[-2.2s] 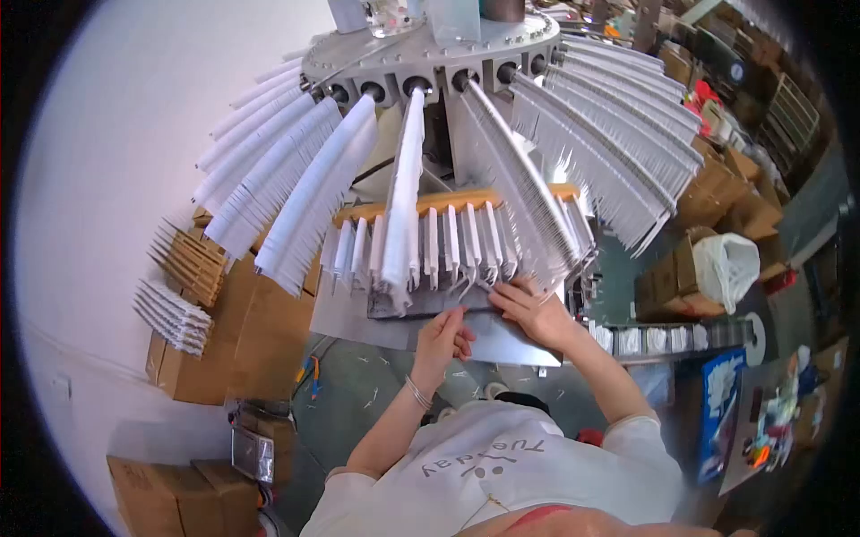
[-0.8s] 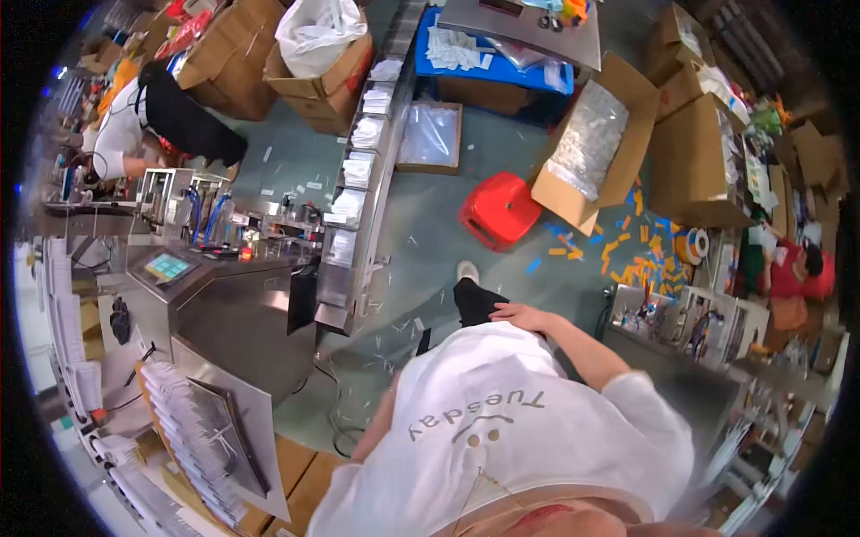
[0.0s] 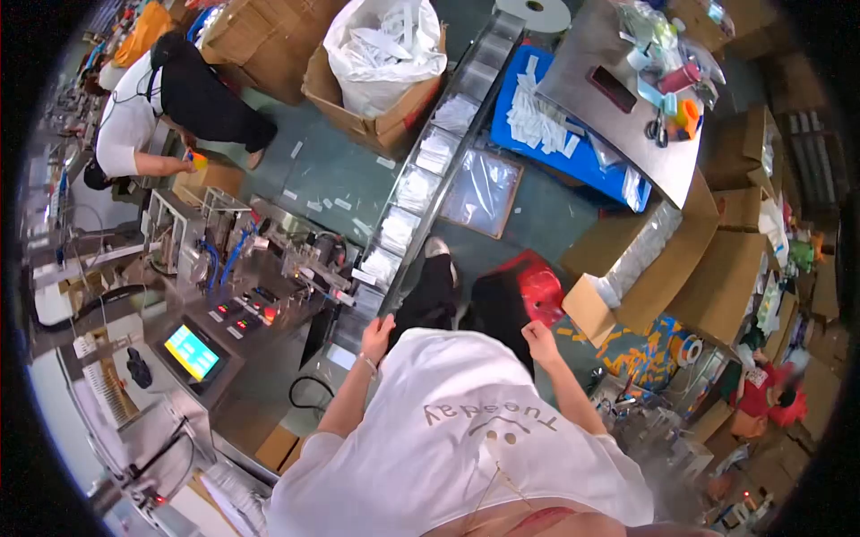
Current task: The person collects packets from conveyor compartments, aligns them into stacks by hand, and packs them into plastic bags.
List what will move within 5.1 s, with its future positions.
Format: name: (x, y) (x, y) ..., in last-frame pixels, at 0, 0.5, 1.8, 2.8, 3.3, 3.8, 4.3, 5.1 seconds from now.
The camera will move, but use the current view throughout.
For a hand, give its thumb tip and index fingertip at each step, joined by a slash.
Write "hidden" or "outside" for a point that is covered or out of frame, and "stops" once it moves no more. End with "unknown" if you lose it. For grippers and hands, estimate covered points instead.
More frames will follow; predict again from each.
red plastic stool: (535, 289) (535, 289) (508, 257) (495, 260) stops
left hand: (390, 317)/(392, 326) (428, 298)/(432, 308) (504, 268)/(497, 259) (464, 220)/(463, 218) (478, 230)/(471, 219) (499, 232)/(490, 217) (504, 240)/(497, 239) (505, 243)/(505, 240)
right hand: (523, 330)/(525, 330) (565, 255)/(569, 264) (533, 210)/(559, 212) (531, 209)/(556, 211) (533, 211)/(557, 215) (536, 214)/(561, 218) (527, 210)/(552, 211) (486, 215)/(483, 218)

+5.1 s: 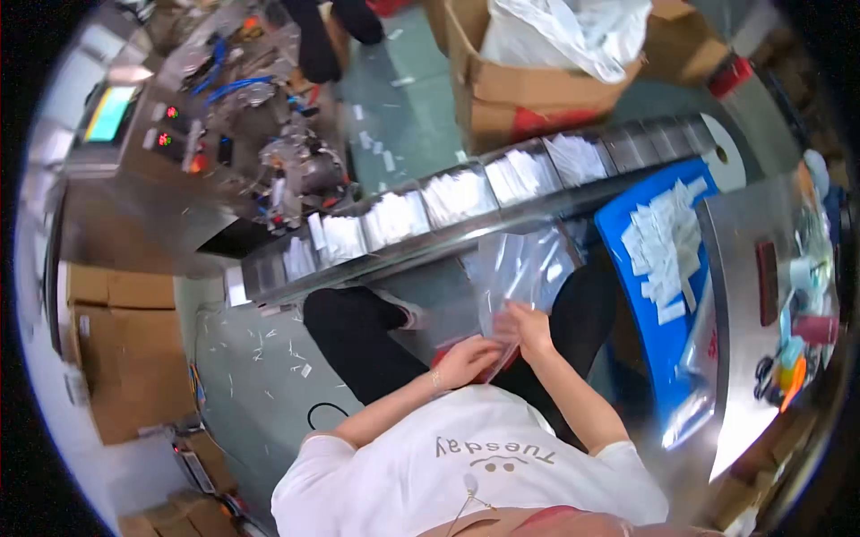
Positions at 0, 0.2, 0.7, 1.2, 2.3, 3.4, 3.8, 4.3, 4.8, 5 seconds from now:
clear plastic zip bag: (515, 285) (503, 281) (502, 312) (523, 293) (511, 304) (526, 278) (530, 294) (502, 301) (519, 293) (525, 290)
left hand: (495, 357)/(499, 351) (512, 349)/(509, 332) (520, 337)/(514, 337) (522, 333)/(522, 335) (521, 301)/(514, 303) (552, 339)/(546, 343) (547, 353)/(544, 343) (452, 297)/(441, 302) (481, 309)/(475, 308) (485, 292)/(478, 293)
right hand: (508, 299)/(501, 301) (508, 294)/(499, 299) (552, 325)/(507, 326) (526, 317)/(520, 320) (527, 303)/(534, 305) (570, 344)/(572, 341) (544, 392)/(545, 389) (548, 341)/(539, 292) (573, 148)/(581, 138) (575, 151)/(580, 152)

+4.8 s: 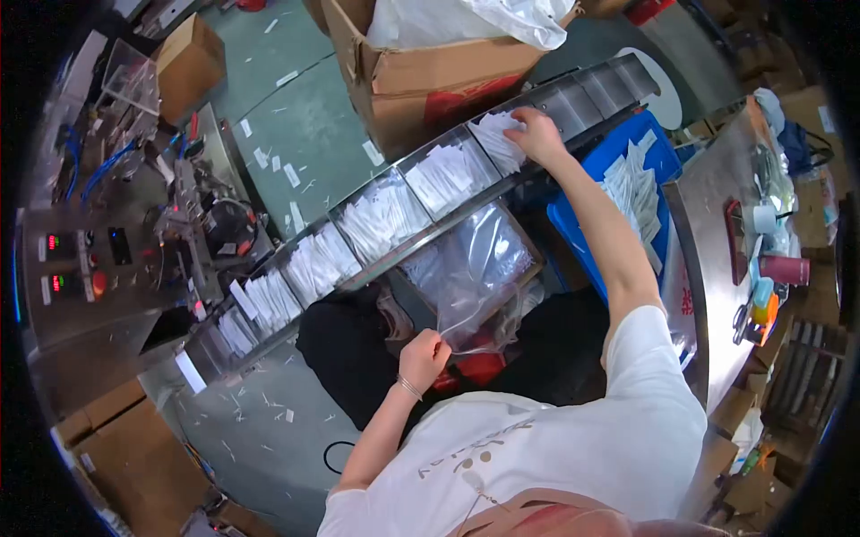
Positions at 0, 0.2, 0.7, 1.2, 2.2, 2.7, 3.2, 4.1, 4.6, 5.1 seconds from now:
clear plastic zip bag: (473, 289) (477, 282) (481, 280) (472, 278) (492, 293) stops
stack of white packets: (500, 140) (499, 139) (495, 137) (496, 141) (581, 170) (758, 242) (746, 244) stops
left hand: (445, 343)/(440, 344) (445, 324)/(438, 327) (463, 326)/(453, 330) (450, 322)/(441, 327) (588, 149)/(577, 157) (782, 216)/(765, 221) (767, 227)/(754, 224) (765, 206)/(751, 212) (775, 202)/(767, 200) (772, 220)/(760, 224)
right hand: (508, 131)/(515, 116) (510, 133)/(515, 131) (498, 152)/(514, 120) (491, 147)/(505, 122) (599, 166)/(582, 147) (752, 241)/(769, 221) (730, 259)/(762, 230) (726, 249)/(757, 223) (731, 249)/(760, 224) (721, 252)/(764, 225)

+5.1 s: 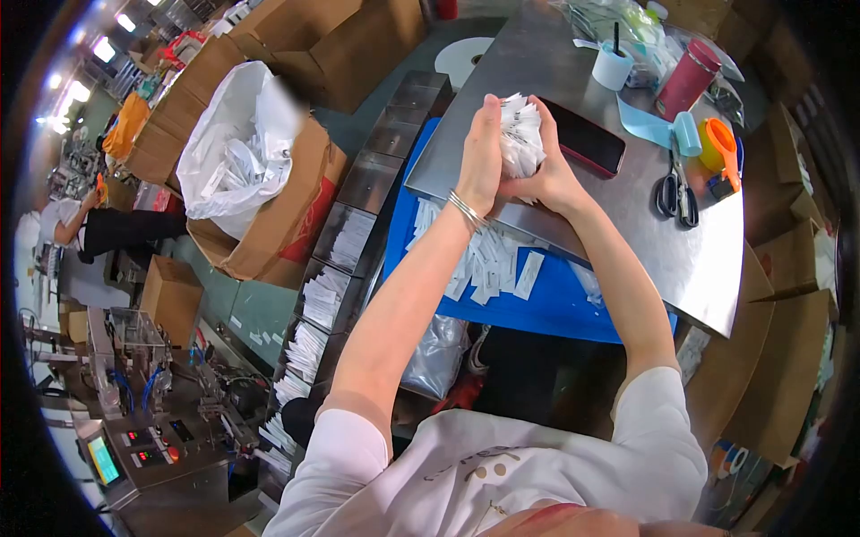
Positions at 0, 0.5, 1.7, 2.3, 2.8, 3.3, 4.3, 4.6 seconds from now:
clear plastic zip bag: (435, 357) (435, 357) (435, 357) (435, 357) (435, 357) (425, 323) (418, 348) (420, 338)
stack of white packets: (520, 136) (520, 140) (524, 138) (519, 139) (529, 183) (481, 338) (426, 338) (446, 315)
left hand: (484, 96)/(518, 106) (537, 126)/(515, 109) (505, 110)/(514, 110) (512, 121)/(514, 112) (361, 225)/(389, 216) (446, 332)/(431, 344) (447, 363)/(445, 348) (429, 385)/(417, 368)
right hand: (501, 186)/(532, 96) (496, 188)/(518, 107) (494, 184)/(522, 105) (494, 188)/(519, 111) (548, 177)/(503, 151) (471, 341)/(466, 335) (418, 352)/(429, 333) (430, 317)/(432, 311)

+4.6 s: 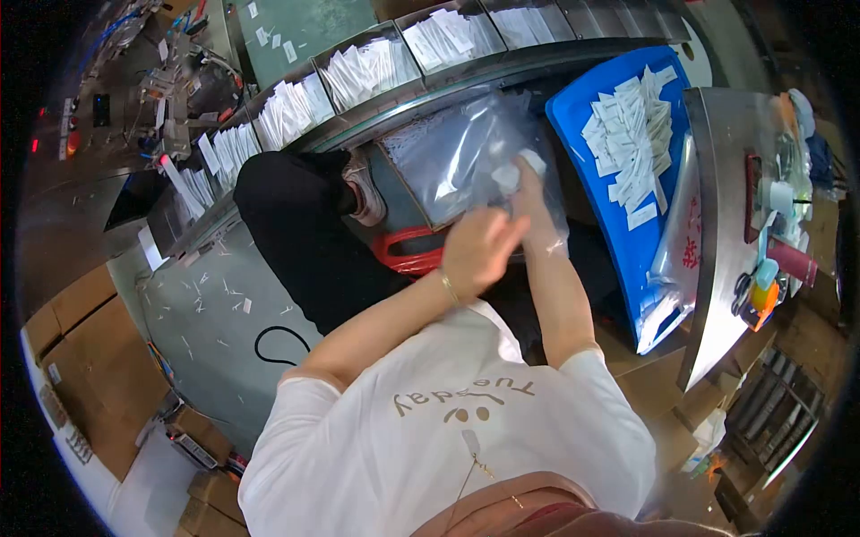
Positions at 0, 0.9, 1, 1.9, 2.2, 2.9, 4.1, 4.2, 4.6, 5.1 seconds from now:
clear plastic zip bag: (504, 175) (537, 197) (541, 199) (471, 199) (474, 219) (468, 203) (467, 186) (471, 186) (469, 184) (479, 188)
stack of white packets: (519, 170) (535, 200) (535, 181) (470, 207) (478, 194) (494, 183) (444, 181) hidden hidden hidden
left hand: (508, 240)/(522, 215) (554, 223)/(574, 202) (565, 245)/(593, 217) (511, 214)/(515, 181) (473, 286)/(487, 259) (461, 261)/(473, 217) (444, 210)/(442, 188) (444, 202)/(443, 184) (442, 183)/(441, 181) (458, 193)/(459, 186)
right hand: (504, 158)/(506, 154) (519, 204)/(529, 196) (513, 180)/(527, 171) (467, 194)/(465, 189) (475, 202)/(472, 181) (477, 178)/(493, 172) (445, 176)/(459, 174) (449, 184)/(460, 180) (472, 108)/(471, 98) (439, 41)/(488, 17)

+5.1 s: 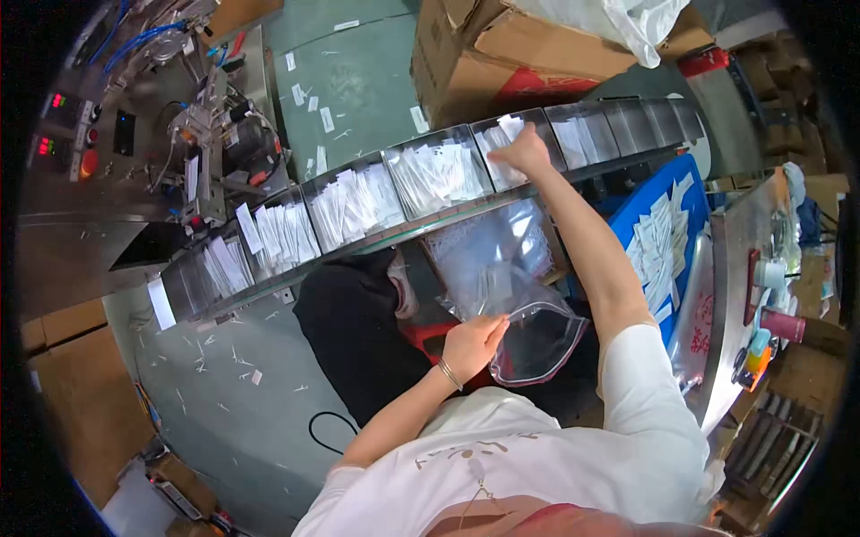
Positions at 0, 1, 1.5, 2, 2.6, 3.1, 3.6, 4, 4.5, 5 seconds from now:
clear plastic zip bag: (517, 309) (463, 335) stops
stack of white packets: (508, 148) (555, 148) (627, 255) (785, 319) (789, 325) (787, 325) (787, 323) (786, 327) (782, 339) (784, 339)
single white packet: hidden hidden hidden hidden (776, 383) (776, 383) (776, 383) (776, 383) (787, 372) (798, 359)
left hand: (507, 328)/(507, 318) (436, 255)/(430, 232) (635, 239)/(608, 200) (809, 279)/(789, 278) (798, 335)/(801, 299) (796, 336)/(797, 270) (817, 295)/(794, 270) (813, 293)/(793, 294) (798, 304)/(787, 291) (788, 284)/(789, 276)
right hand: (490, 155)/(536, 127) (566, 148)/(582, 127) (631, 267)/(636, 221) (754, 321)/(796, 300) (756, 322)/(793, 309) (755, 322)/(793, 309) (764, 318)/(791, 303) (762, 323)/(789, 303) (785, 332)/(787, 314) (789, 335)/(789, 319)

